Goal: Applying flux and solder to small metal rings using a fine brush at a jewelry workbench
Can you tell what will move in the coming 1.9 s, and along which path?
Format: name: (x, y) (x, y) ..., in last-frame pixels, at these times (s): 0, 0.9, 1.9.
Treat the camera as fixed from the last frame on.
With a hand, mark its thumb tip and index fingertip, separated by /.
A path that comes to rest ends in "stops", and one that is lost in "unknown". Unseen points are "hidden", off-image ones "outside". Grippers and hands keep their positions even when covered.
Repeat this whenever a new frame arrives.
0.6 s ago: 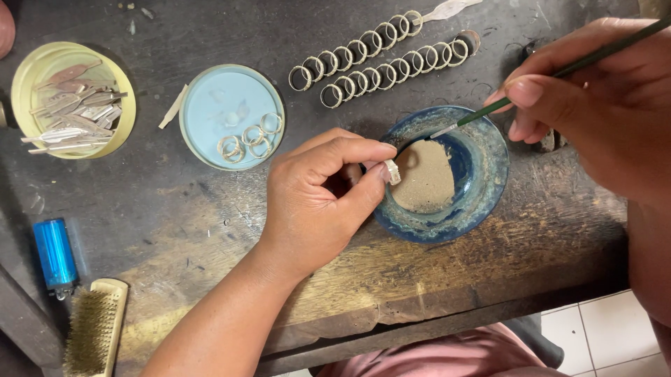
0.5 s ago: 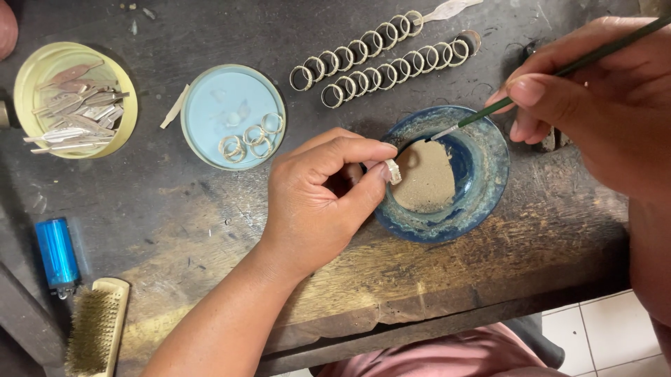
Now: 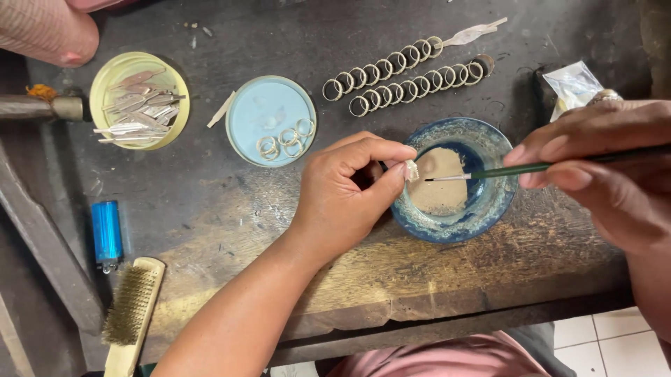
right hand: (561, 165)/(542, 152) (534, 184)/(527, 161) (554, 171)/(530, 170)

